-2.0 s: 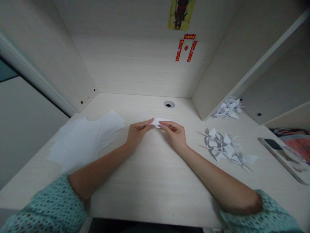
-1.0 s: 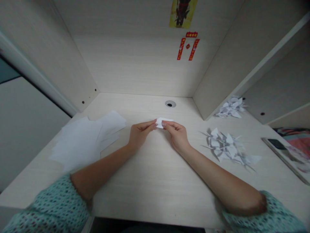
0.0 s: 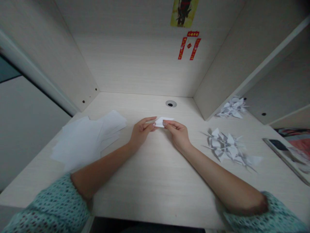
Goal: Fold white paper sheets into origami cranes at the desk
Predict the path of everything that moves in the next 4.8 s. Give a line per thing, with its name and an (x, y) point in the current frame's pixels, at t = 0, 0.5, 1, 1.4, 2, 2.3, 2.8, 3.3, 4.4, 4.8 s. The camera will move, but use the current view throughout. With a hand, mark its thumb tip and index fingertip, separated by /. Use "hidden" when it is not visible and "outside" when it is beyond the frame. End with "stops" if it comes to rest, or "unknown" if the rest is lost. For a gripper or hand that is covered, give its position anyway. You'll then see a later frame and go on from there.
left hand: (157, 124)/(156, 118) (159, 126)/(158, 122) (159, 126)/(157, 122) (159, 127)/(157, 122) (159, 126)/(159, 121) (160, 128)/(160, 122) (157, 125)/(158, 127) (157, 124)/(154, 125) (158, 128)/(155, 121) (158, 128)/(157, 125)
right hand: (164, 124)/(164, 122) (162, 126)/(162, 123) (163, 124)/(163, 123) (162, 127)/(165, 125) (165, 124)/(170, 127) (169, 123)/(172, 125) (162, 128)/(167, 121) (160, 129)/(159, 123) stops

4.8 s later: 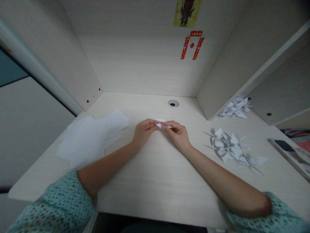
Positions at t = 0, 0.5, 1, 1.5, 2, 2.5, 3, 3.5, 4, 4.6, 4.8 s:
left hand: (161, 128)/(159, 124) (162, 127)/(160, 125) (160, 124)/(158, 125) (160, 126)/(159, 123) (159, 123)/(158, 123) (160, 124)/(159, 124) (160, 124)/(158, 124) (160, 124)/(152, 124) (159, 124)/(152, 122) (157, 123)/(150, 118) (160, 126)/(152, 115)

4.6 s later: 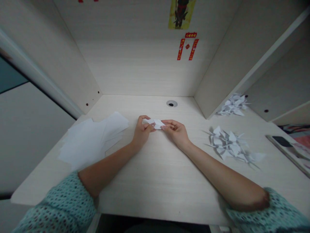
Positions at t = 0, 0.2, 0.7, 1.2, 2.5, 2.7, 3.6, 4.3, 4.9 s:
left hand: (156, 124)/(149, 119) (159, 126)/(151, 116) (157, 125)/(153, 118) (158, 125)/(155, 123) (157, 127)/(159, 125) (157, 126)/(158, 125) (158, 125)/(157, 125) (158, 125)/(156, 126) (158, 125)/(155, 125)

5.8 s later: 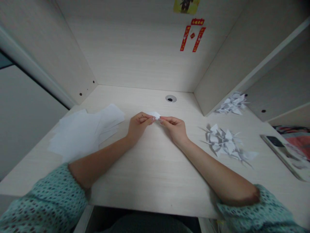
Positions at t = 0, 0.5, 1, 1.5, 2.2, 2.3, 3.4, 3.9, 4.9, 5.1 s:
left hand: (156, 118)/(152, 119) (156, 118)/(152, 119) (155, 119)/(152, 120) (156, 119)/(152, 119) (154, 118)/(148, 112) (154, 118)/(148, 113) (157, 122)/(151, 109) (157, 122)/(154, 113) (157, 123)/(157, 116) (157, 123)/(157, 117)

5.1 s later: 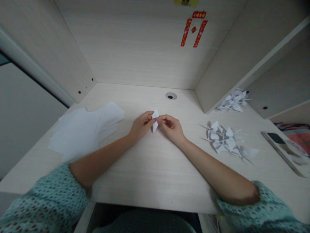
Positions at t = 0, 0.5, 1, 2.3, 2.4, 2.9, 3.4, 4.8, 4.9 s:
right hand: (158, 122)/(156, 121) (159, 122)/(155, 117) (159, 120)/(159, 115) (159, 120)/(158, 116) (159, 120)/(158, 116) (159, 118)/(158, 117) (159, 119)/(158, 118) (161, 117)/(161, 116) (161, 117)/(161, 115)

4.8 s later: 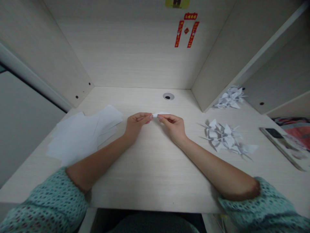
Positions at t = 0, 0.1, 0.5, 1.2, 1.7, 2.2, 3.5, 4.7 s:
partly folded white paper crane: (156, 115) (156, 115) (156, 116) (156, 116) (157, 116) (155, 116) (160, 119) (163, 118)
left hand: (152, 116)/(151, 115) (153, 117)/(152, 115) (153, 118)/(152, 114) (154, 118)/(152, 114) (154, 118)/(153, 114) (153, 117)/(153, 111) (158, 122)/(156, 128) (158, 123)/(154, 132)
right hand: (159, 118)/(158, 116) (159, 118)/(158, 116) (159, 117)/(159, 117) (158, 118)/(158, 117) (159, 120)/(161, 119) (160, 118)/(162, 116) (157, 119)/(158, 123) (161, 115)/(164, 124)

